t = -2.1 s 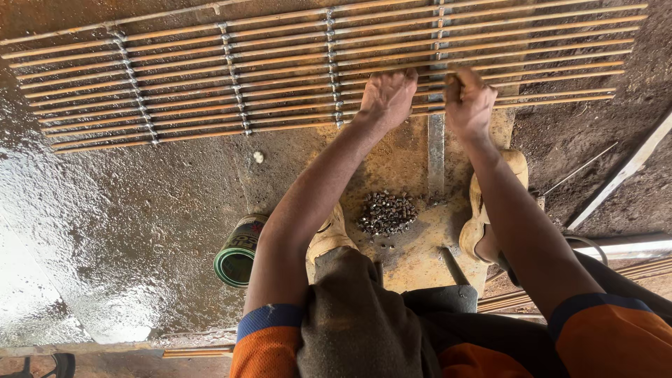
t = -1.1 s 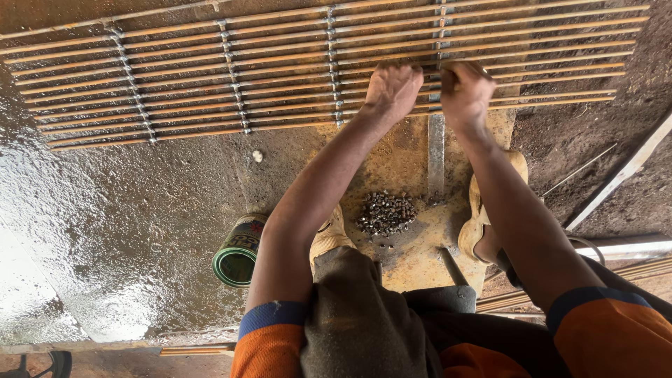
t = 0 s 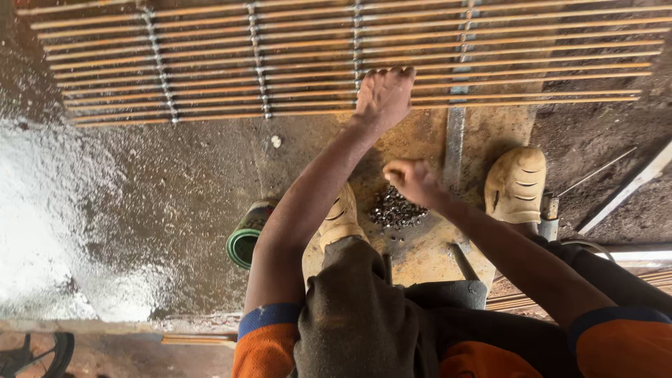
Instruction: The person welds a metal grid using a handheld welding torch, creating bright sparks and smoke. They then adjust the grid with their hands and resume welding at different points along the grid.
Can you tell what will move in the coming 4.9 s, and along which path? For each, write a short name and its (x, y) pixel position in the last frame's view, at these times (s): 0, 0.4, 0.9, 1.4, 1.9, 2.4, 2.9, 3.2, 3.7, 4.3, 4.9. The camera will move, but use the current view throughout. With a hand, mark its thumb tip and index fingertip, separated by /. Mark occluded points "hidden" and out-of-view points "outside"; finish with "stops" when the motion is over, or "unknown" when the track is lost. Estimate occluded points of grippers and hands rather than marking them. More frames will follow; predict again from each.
left hand: (402, 96)/(405, 70) (418, 106)/(424, 81) (425, 110)/(429, 79) (420, 109)/(424, 87) (419, 105)/(426, 79) (417, 112)/(418, 77) (420, 119)/(427, 92) (428, 121)/(436, 84) (428, 105)/(421, 101) (425, 104)/(425, 96) (431, 96)/(430, 96)
right hand: (388, 173)/(389, 172) (462, 93)/(453, 90) (465, 72)/(461, 71) (465, 73)/(458, 75) (450, 103)/(444, 107) (397, 186)/(393, 184) (469, 100)/(464, 100) (469, 80)/(466, 80) (463, 86)/(456, 82) (464, 90)/(452, 83) (483, 99)/(475, 101)

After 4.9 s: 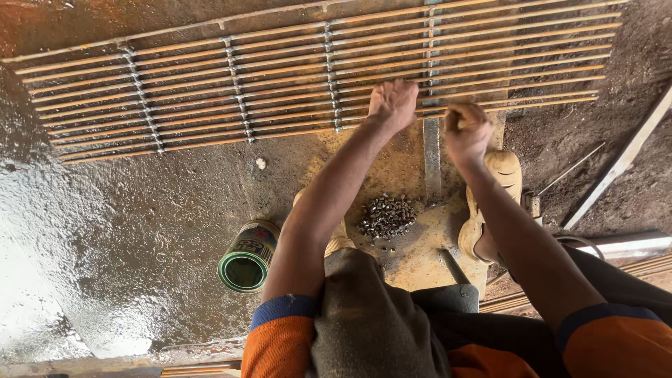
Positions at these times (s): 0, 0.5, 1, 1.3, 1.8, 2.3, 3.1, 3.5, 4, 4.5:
left hand: (408, 102)/(407, 101) (383, 92)/(379, 94) (381, 101)/(380, 103) (389, 107)/(387, 109) (393, 127)/(396, 110) (391, 130)/(396, 105) (382, 117)/(381, 112) (387, 119)/(382, 116) (387, 128)/(386, 109) (402, 138)/(408, 106)
right hand: (457, 102)/(449, 104) (402, 190)/(389, 180) (388, 191)/(387, 185) (412, 152)/(407, 156) (442, 91)/(436, 91) (439, 87)/(431, 88) (401, 155)/(394, 153) (386, 194)/(382, 188) (414, 147)/(408, 153) (452, 101)/(446, 102)

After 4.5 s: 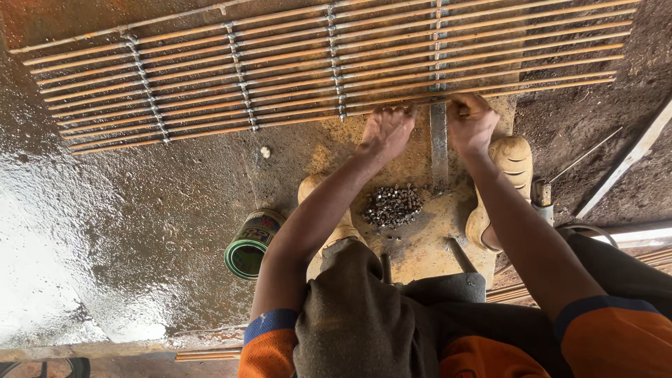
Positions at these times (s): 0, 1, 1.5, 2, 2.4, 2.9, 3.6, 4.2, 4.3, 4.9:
left hand: (407, 133)/(413, 101) (402, 134)/(409, 112) (408, 129)/(412, 103) (411, 116)/(411, 101) (406, 118)/(406, 111) (399, 123)/(406, 98) (379, 124)/(374, 110) (385, 160)/(384, 166) (388, 166)/(385, 169) (388, 167)/(385, 169)
right hand: (458, 94)/(452, 96) (457, 89)/(456, 91) (446, 91)/(439, 92) (444, 95)/(439, 95) (444, 99)/(437, 100) (457, 107)/(450, 110) (410, 183)/(396, 182) (437, 119)/(436, 117) (444, 112)/(443, 115) (436, 108)/(438, 102)

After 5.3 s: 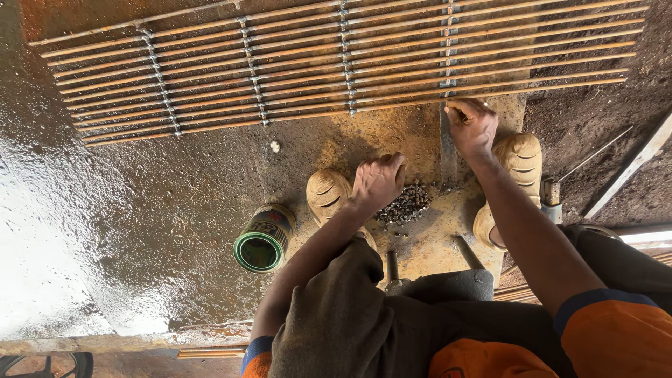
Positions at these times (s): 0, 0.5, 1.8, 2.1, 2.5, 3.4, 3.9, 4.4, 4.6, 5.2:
blue welding electrode holder: (552, 204) (552, 204) hidden outside outside (545, 115) stops
left hand: (400, 165)/(397, 165) (401, 166)/(398, 165) outside outside (568, 232)/(589, 173) (595, 164)/(536, 120) (596, 164)/(531, 125) (597, 162)/(529, 128) (598, 161)/(533, 126) (603, 157)/(538, 125)
right hand: (453, 104)/(452, 103) (473, 88)/(466, 96) outside outside outside (544, 155)/(608, 81) (543, 157)/(608, 80) (544, 159)/(607, 85) stops

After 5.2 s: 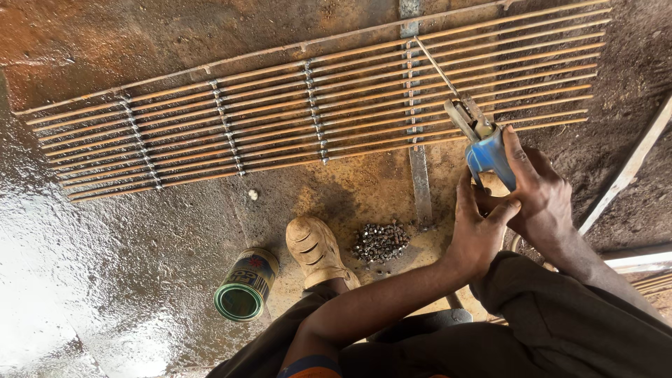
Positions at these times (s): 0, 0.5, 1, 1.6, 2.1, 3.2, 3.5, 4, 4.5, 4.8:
right hand: (472, 199)/(514, 131) (472, 201)/(512, 133) (476, 195)/(513, 128) (473, 201)/(512, 133) (485, 202)/(511, 133) (476, 198)/(507, 129) (487, 193)/(514, 135) (484, 201)/(514, 139) (484, 200)/(513, 139) (488, 206)/(510, 137)

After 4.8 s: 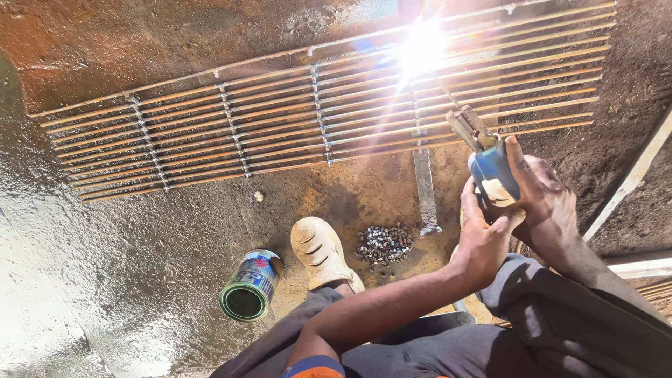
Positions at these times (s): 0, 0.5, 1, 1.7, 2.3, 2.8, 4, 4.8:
left hand: (521, 212)/(473, 181) (517, 210)/(477, 172) (514, 208)/(476, 173) (519, 216)/(477, 180) (517, 215)/(475, 180) (518, 215)/(478, 176) (523, 219)/(489, 183) (516, 220)/(480, 183)
right hand: (492, 209)/(515, 140) (491, 212)/(511, 140) (479, 205)/(510, 138) (491, 211)/(518, 146) (487, 211)/(515, 148) (494, 218)/(511, 146) (490, 220)/(518, 157) (495, 216)/(513, 154)

